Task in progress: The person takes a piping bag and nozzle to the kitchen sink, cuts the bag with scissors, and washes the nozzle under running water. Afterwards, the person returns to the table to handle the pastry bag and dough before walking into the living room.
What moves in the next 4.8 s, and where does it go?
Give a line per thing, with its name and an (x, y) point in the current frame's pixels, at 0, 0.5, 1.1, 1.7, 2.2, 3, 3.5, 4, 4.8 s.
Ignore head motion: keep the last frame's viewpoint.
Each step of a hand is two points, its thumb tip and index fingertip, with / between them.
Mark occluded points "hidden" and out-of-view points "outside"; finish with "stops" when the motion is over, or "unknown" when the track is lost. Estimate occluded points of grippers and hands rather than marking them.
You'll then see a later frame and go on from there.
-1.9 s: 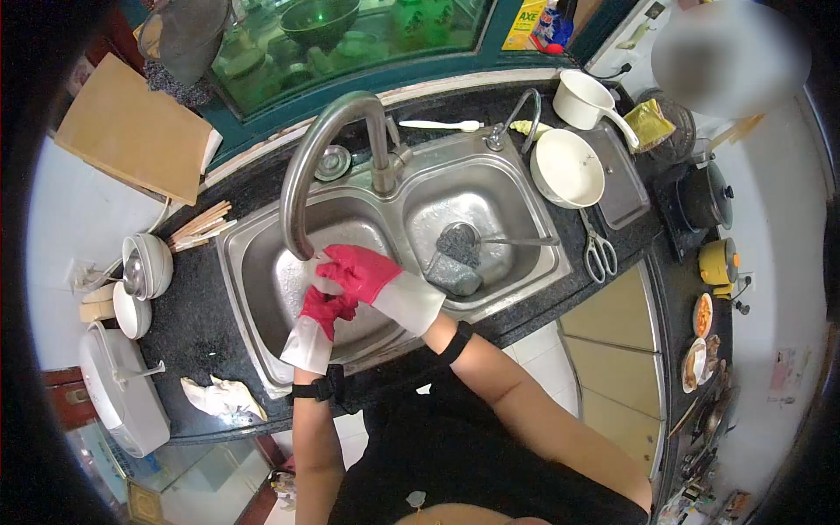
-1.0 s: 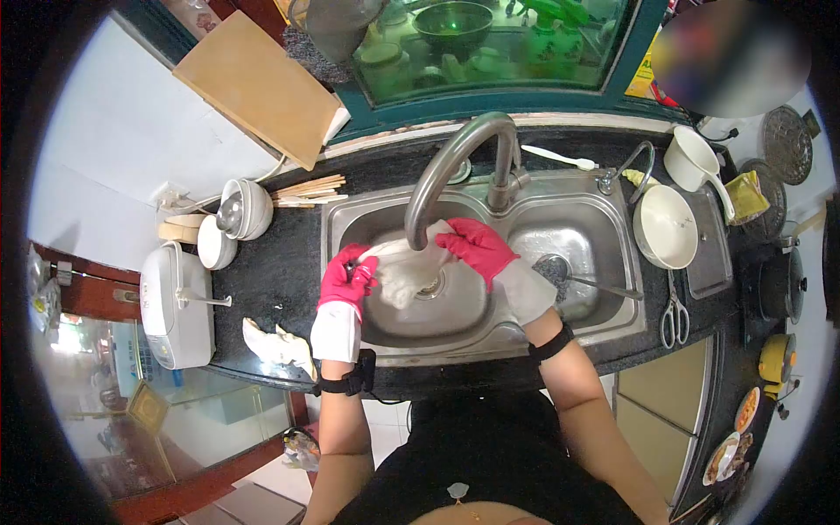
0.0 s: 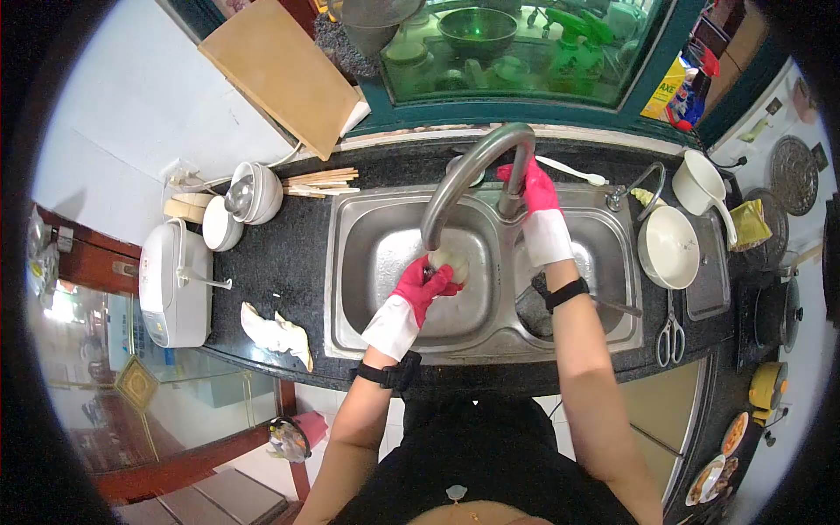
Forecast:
off-white cleaning cloth: (449, 265) (434, 259) (455, 281) hidden hidden hidden hidden hidden (284, 418)
small metal piping nozzle: (428, 272) hidden hidden hidden (247, 338) (236, 390) (247, 447) (265, 495) outside
left hand: (447, 266)/(451, 257) (436, 262)/(443, 252) (415, 301)/(411, 292) (291, 316)/(295, 304) (247, 327)/(247, 317) (222, 380)/(227, 360) (233, 438)/(228, 419) (253, 487)/(253, 489) outside
right hand: (532, 157)/(527, 154) (524, 226)/(505, 222) (442, 267)/(444, 263) (436, 333)/(446, 329) (434, 326)/(445, 322) (445, 322)/(448, 316) (435, 313)/(437, 308) (430, 304)/(442, 295) (265, 410)/(273, 417)

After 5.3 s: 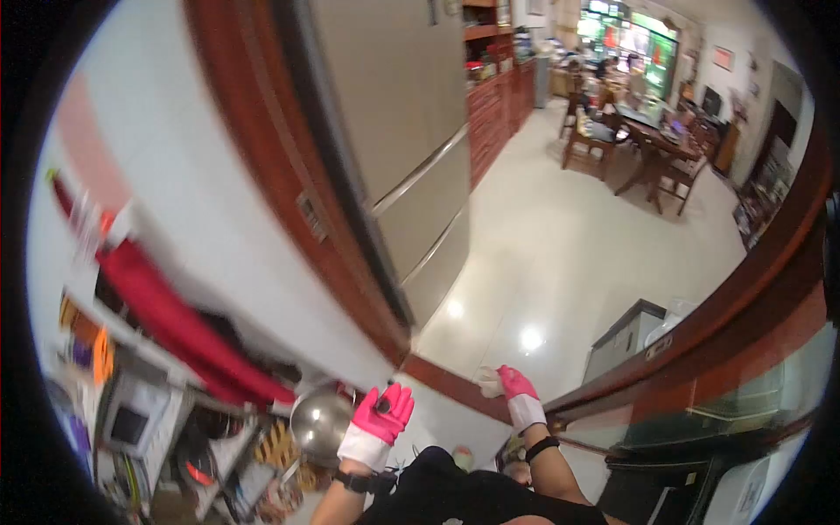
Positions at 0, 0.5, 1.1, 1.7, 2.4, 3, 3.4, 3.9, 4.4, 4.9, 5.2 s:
off-white cleaning cloth: (490, 381) (568, 286) (625, 179) (670, 185) (742, 244) (763, 310) (757, 322) (756, 332) (765, 326) stops
small metal piping nozzle: (383, 406) (480, 258) (599, 204) (662, 174) (736, 231) (766, 281) (758, 309) hidden hidden hidden hidden
black-handled scissors: hidden hidden hidden (763, 366) (763, 366) (763, 366) (764, 366) (741, 369) (792, 374) (785, 410) (796, 392)
left hand: (374, 389)/(391, 383) (485, 245)/(487, 251) (604, 183)/(607, 188) (669, 176)/(665, 184) (741, 236)/(736, 240) (768, 287)/(766, 293) (759, 314)/(760, 320) (753, 332)/(760, 337) (761, 326)/(768, 332) stops
right hand: (504, 368)/(498, 372) (590, 285)/(579, 281) (631, 180)/(625, 180) (668, 179)/(671, 191) (746, 241)/(747, 249) (770, 318)/(765, 328) (775, 346)/(778, 350) (755, 354)/(756, 366) (809, 345)/(803, 359) (797, 383)/(795, 390) (804, 368)/(810, 372)

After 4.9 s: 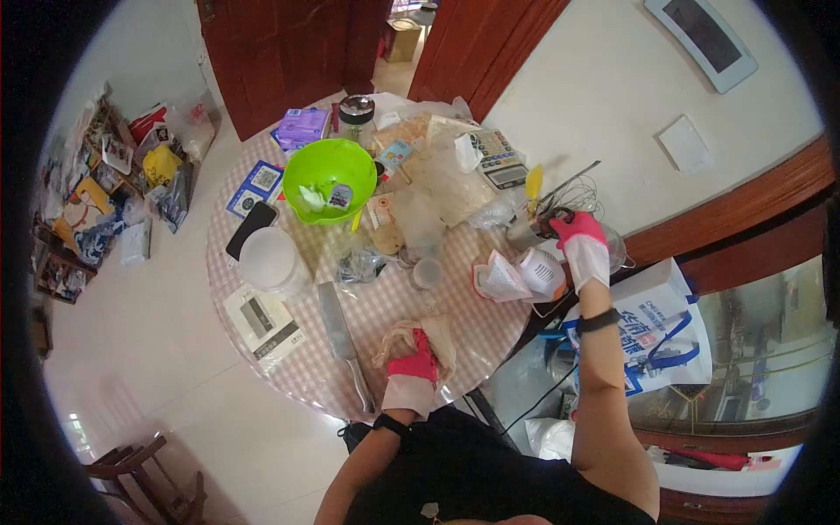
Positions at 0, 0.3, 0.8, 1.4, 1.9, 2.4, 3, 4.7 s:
off-white cleaning cloth: (417, 346) (416, 345) (413, 346) (408, 301) (409, 282) (426, 306) (405, 347) (364, 361)
long steel knife: (344, 344) (344, 344) (344, 344) (344, 344) (344, 344) (344, 344) (339, 334) (412, 299)
small jar with pale lid: (427, 274) (427, 274) (449, 262) (465, 240) stops
left hand: (431, 369)/(422, 339) (431, 364)/(419, 335) (431, 364)/(417, 334) (424, 318)/(412, 292) (404, 276)/(394, 256) (439, 323)/(435, 299) (364, 380)/(346, 374) (433, 345)/(440, 352)
right hand: (553, 221)/(564, 224) (545, 214)/(569, 196) (435, 280)/(451, 246) (428, 312)/(439, 286) (418, 283)/(424, 265) (443, 320)/(452, 295) (407, 351)/(400, 326) (396, 397)/(387, 380)

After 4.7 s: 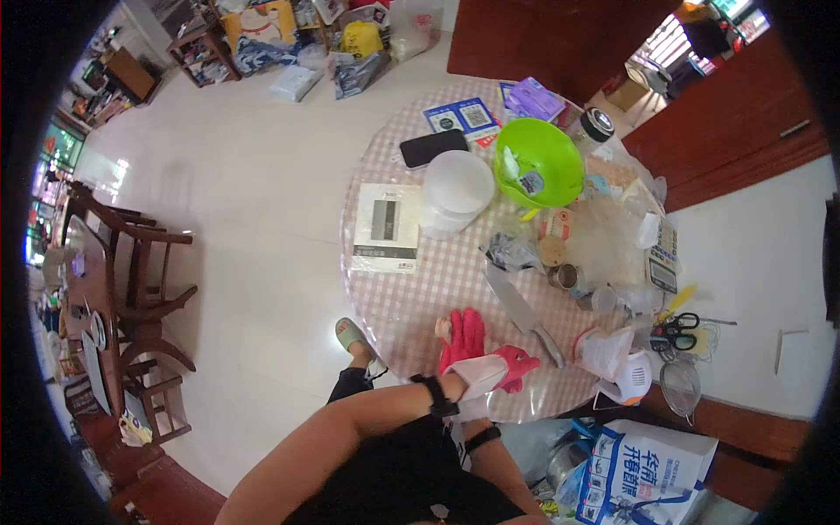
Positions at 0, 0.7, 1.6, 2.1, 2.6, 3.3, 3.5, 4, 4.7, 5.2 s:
off-white cleaning cloth: (445, 331) (377, 236) (354, 282) (361, 200) (448, 295) (455, 324) (459, 322) (449, 340) (454, 295) (445, 353)
stack of translucent plastic tubs: (455, 192) (455, 192) (455, 192) (455, 192) (455, 192) (455, 192) (455, 192) (458, 202) (430, 179) (438, 241)
left hand: (512, 364)/(509, 373) (298, 307)/(320, 312) (214, 267)/(231, 271) (274, 195)/(286, 206) (358, 138)/(365, 154) (428, 168)/(509, 153) (431, 177)/(514, 178) (437, 188)/(506, 201) (413, 151)/(487, 165) (424, 227)/(499, 228)
right hand: (444, 380)/(450, 362) (369, 238)/(383, 220) (362, 281)/(372, 239) (371, 198)/(387, 177) (450, 292)/(475, 300) (450, 324)/(467, 346) (459, 311)/(475, 339) (440, 338)/(467, 350) (438, 302)/(473, 308) (437, 350)/(462, 370)

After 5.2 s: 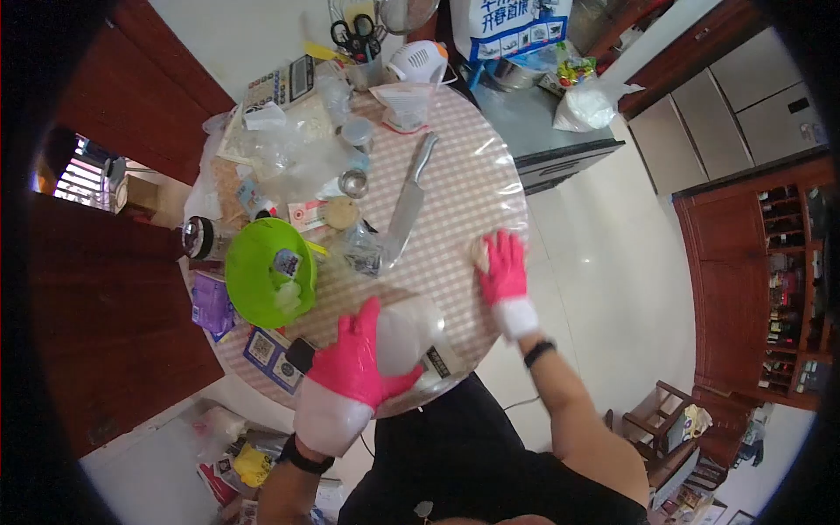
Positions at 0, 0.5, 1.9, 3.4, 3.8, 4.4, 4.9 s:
off-white cleaning cloth: (482, 255) (483, 250) (329, 326) (319, 337) (330, 374) (324, 405) (290, 351)
stack of translucent plastic tubs: (404, 335) (453, 292) (433, 296) stops
smartphone in red case: (302, 356) (302, 356) (320, 372) (264, 351) (272, 347) (250, 342) (253, 345)
left hand: (418, 372)/(371, 305) (452, 324)/(422, 271) (307, 373)/(317, 363) (251, 366)/(240, 349) (261, 361)/(250, 349) (246, 352)/(230, 340) (240, 312)/(253, 309)
right hand: (482, 262)/(488, 233) (487, 261)/(494, 234) (347, 333)/(338, 312) (331, 341)/(317, 323) (342, 375)/(329, 362) (330, 402)/(320, 391) (296, 351)/(296, 337)

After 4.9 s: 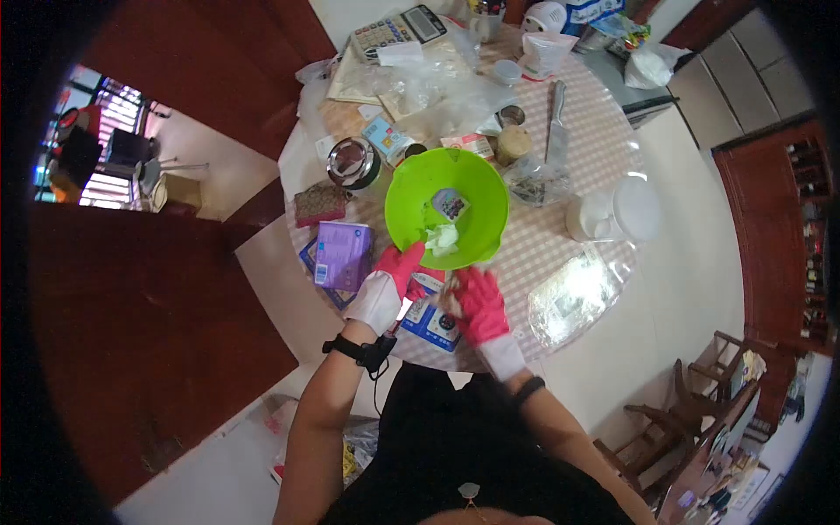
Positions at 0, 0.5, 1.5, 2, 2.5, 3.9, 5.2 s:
off-white cleaning cloth: (449, 299) (462, 236) (429, 179) (417, 233) (454, 256) (499, 258) (427, 219)
small metal piping nozzle: hidden hidden hidden hidden hidden (289, 352) (323, 347)
green plastic bowl: (446, 207) (365, 337) (305, 316) (322, 308) (351, 298) (315, 280) (380, 288)
left hand: (417, 249)/(419, 251) (320, 343)/(328, 337) (283, 342)/(294, 332) (294, 333)/(305, 327) (318, 325)/(330, 322) (295, 314)/(307, 311) (339, 311)/(350, 309)
right hand: (456, 298)/(457, 281) (472, 244)/(466, 225) (440, 185)/(437, 159) (417, 244)/(416, 229) (455, 261)/(459, 241) (521, 258)/(525, 240) (432, 231)/(433, 198)

